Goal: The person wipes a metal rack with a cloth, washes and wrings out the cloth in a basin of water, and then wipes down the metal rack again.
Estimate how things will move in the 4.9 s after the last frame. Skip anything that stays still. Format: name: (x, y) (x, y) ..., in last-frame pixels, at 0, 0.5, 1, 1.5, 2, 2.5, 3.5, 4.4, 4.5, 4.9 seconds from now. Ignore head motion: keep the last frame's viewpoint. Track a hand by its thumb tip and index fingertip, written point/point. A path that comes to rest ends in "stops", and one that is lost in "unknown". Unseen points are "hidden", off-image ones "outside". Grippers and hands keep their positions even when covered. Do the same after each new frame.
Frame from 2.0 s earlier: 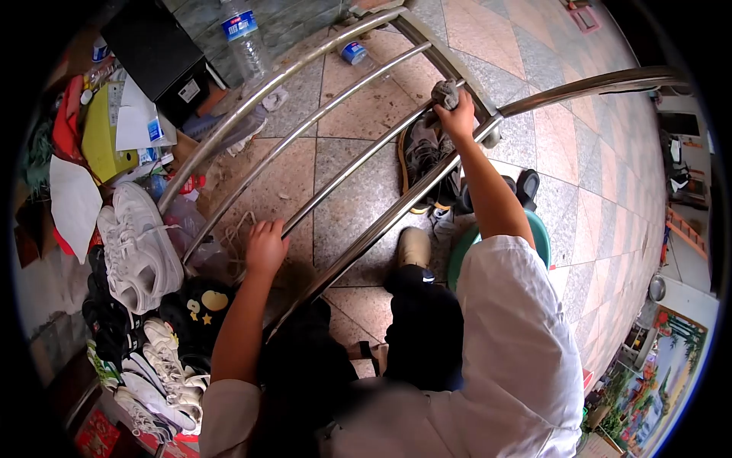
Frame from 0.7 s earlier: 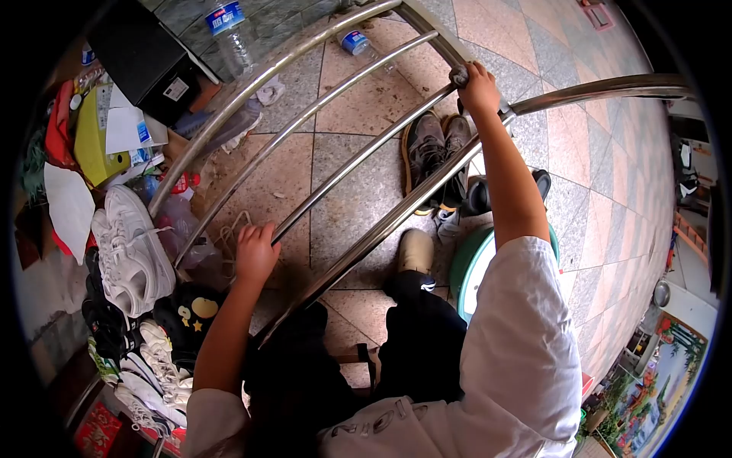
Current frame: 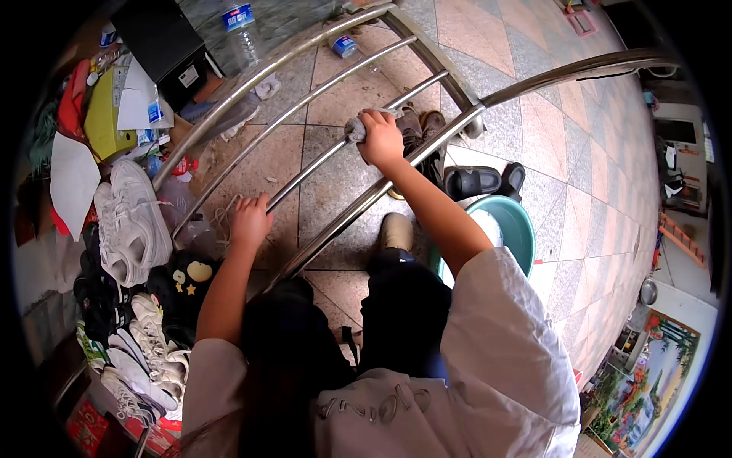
gray cleaning cloth: (358, 128) (309, 198) (318, 223) (331, 208) (332, 210) (330, 215) (263, 188) (369, 212) (374, 193) (351, 181)
left hand: (269, 215)/(265, 197) (269, 209)/(261, 154) (295, 212)/(286, 182) (320, 175)/(286, 142) (307, 169)/(287, 160) (270, 177)/(259, 153) (198, 163)/(233, 136) (332, 219)/(332, 185) (339, 224)/(328, 189) (332, 181)/(311, 139)
right hand: (364, 140)/(360, 117) (328, 195)/(312, 174) (326, 228)/(314, 203) (356, 178)/(360, 147) (361, 178)/(364, 153) (367, 157)/(384, 138) (280, 235)/(300, 211) (454, 125)/(450, 80) (459, 121)/(459, 79) (448, 115)/(439, 108)

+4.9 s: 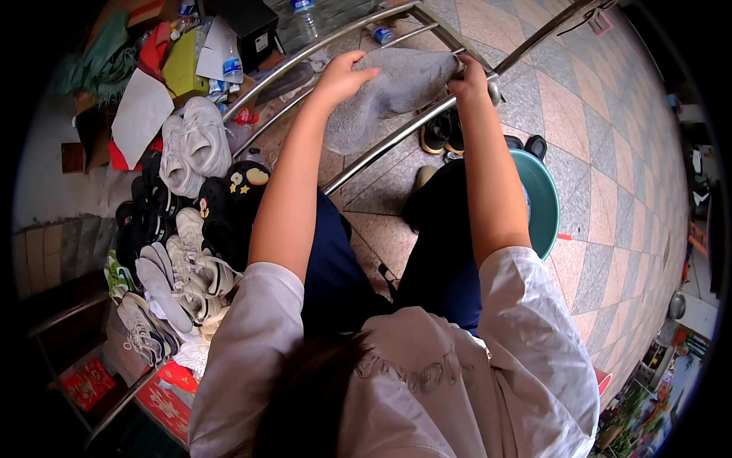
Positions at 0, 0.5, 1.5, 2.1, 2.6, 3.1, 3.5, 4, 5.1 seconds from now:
gray cleaning cloth: (389, 92) (375, 102) (376, 105) (356, 92) (353, 147) (292, 170) (291, 170) (293, 160) (316, 135)
left hand: (377, 72)/(363, 56) (371, 77)/(372, 40) (359, 66)/(324, 38) (359, 82)/(347, 75) (305, 94)/(298, 87) (274, 128)/(274, 121) (279, 134)/(275, 130) (273, 137)/(275, 140) (267, 134)/(273, 136)
right hand: (454, 54)/(449, 52) (403, 59)/(413, 41) (385, 63)/(377, 65) (374, 63)/(400, 64) (361, 127)/(355, 129) (305, 160)/(293, 153) (284, 162)/(284, 161) (286, 155)/(289, 154) (316, 126)/(327, 126)

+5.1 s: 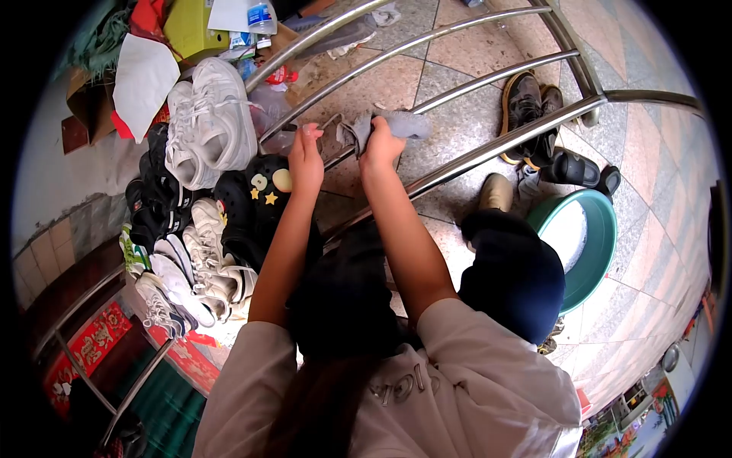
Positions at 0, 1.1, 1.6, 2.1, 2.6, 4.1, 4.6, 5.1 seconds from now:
gray cleaning cloth: (375, 128) (496, 71) (545, 55) (557, 52) (449, 95) (503, 72) (550, 58) (570, 48)
left hand: (306, 128)/(315, 126) (313, 131)/(313, 121) (325, 134)/(325, 126) (332, 135)/(330, 128) (309, 133)/(308, 123) (354, 125)/(351, 120) (357, 126)/(357, 126) (358, 126)/(356, 129)
right hand: (377, 117)/(392, 116) (495, 60)/(497, 72) (543, 50)/(546, 63) (556, 42)/(555, 52) (443, 83)/(458, 110) (499, 65)/(499, 72) (545, 52)/(551, 69) (558, 47)/(575, 58)

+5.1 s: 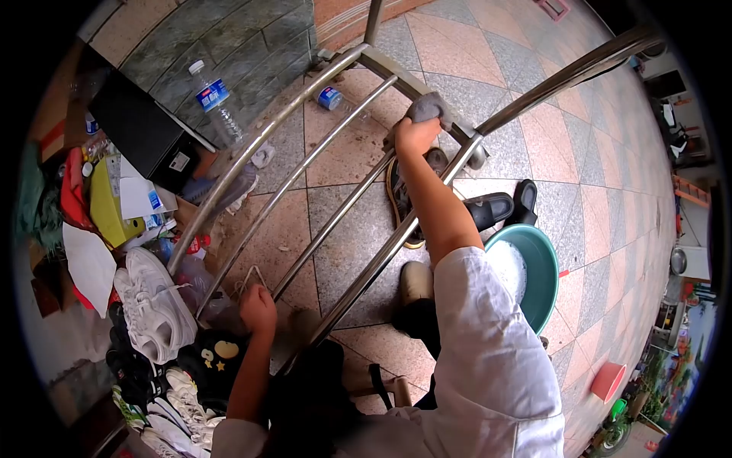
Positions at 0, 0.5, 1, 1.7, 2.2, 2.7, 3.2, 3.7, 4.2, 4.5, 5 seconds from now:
gray cleaning cloth: (422, 112) (446, 102) (424, 91) (391, 78) (397, 77) (406, 88) (382, 79) (370, 69) (435, 128) (438, 191) (532, 335)
left hand: (262, 289)/(263, 290) (263, 289)/(262, 291) (263, 287)/(263, 293) (263, 286)/(263, 293) (264, 287)/(264, 292) (264, 289)/(263, 295) (264, 289)/(264, 294) (265, 290)/(264, 297) (263, 288)/(262, 294) (263, 288)/(261, 290) (348, 276)/(341, 252)
right hand: (410, 119)/(431, 119) (445, 119)/(460, 101) (426, 104)/(430, 76) (405, 81)/(388, 64) (408, 80)/(391, 63) (408, 72)/(408, 64) (390, 82)/(375, 64) (377, 69)/(363, 55) (445, 140)/(438, 116) (446, 198)/(447, 174) (536, 337)/(543, 326)

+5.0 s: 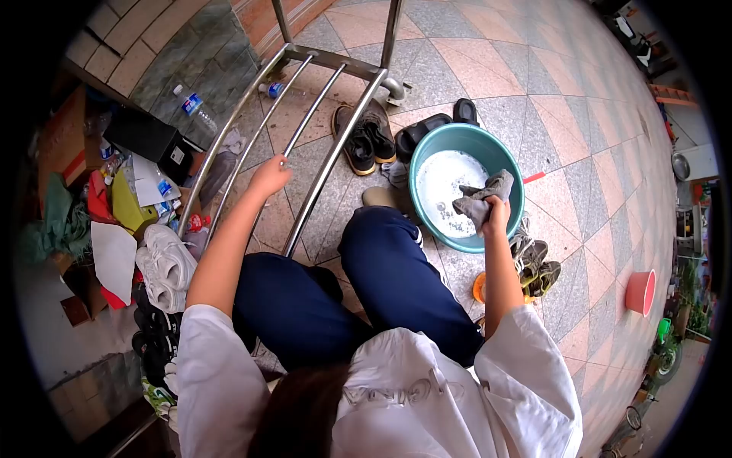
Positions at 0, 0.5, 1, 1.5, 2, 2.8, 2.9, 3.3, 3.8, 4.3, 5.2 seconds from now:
gray cleaning cloth: (484, 199) (511, 176) (475, 205) (451, 201) (457, 204) (445, 216) (447, 219) (464, 214) (504, 186) (493, 189) (501, 197)
left hand: (290, 172)/(284, 163) (502, 164)/(502, 167) (427, 199)/(419, 173) (422, 201)/(415, 177) (424, 200)/(417, 176) (424, 201)/(417, 177) (422, 200)/(416, 176) (421, 197)/(417, 174) (497, 170)/(478, 175) (488, 174)/(480, 167) (494, 211)/(500, 195)
right hand: (488, 199)/(491, 188) (519, 182)/(535, 171) (470, 215)/(485, 199) (436, 206)/(448, 195) (437, 217)/(445, 195) (456, 222)/(460, 210) (465, 217)/(470, 213) (474, 211)/(474, 209) (520, 193)/(523, 181) (503, 206)/(503, 193) (502, 195)/(498, 186)

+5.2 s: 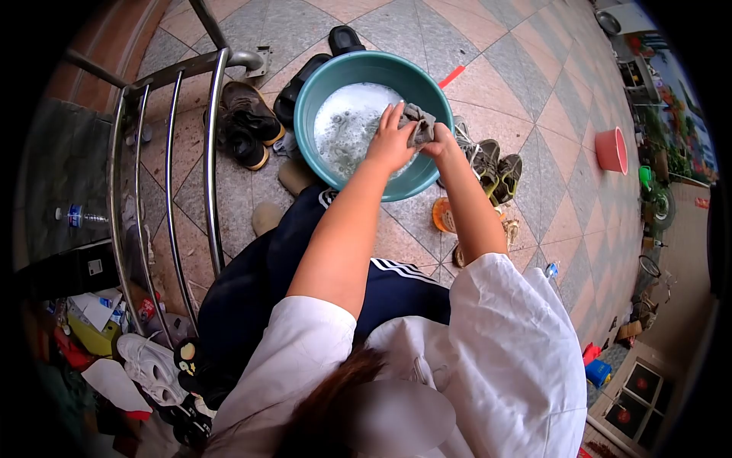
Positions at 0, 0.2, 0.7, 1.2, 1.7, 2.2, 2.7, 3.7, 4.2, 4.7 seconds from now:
gray cleaning cloth: (417, 124) (430, 117) (409, 121) (383, 129) (403, 104) (391, 102) (388, 114) (394, 108) stops
left hand: (415, 147)/(414, 124) (432, 132)/(424, 118) (376, 99)/(403, 143) (371, 114)/(375, 119) (404, 86)/(386, 85) (390, 85)/(382, 79) (390, 95)/(382, 85) (405, 93)/(399, 83) (397, 91)/(393, 82) (403, 92)/(398, 76)
right hand: (419, 117)/(410, 110) (448, 107)/(439, 96) (430, 107)/(421, 99) (404, 144)/(403, 122) (406, 124)/(428, 101) (387, 128)/(388, 121) (382, 136)/(377, 138) (383, 140)/(383, 122) (384, 139)/(381, 124) (391, 141)/(386, 132)

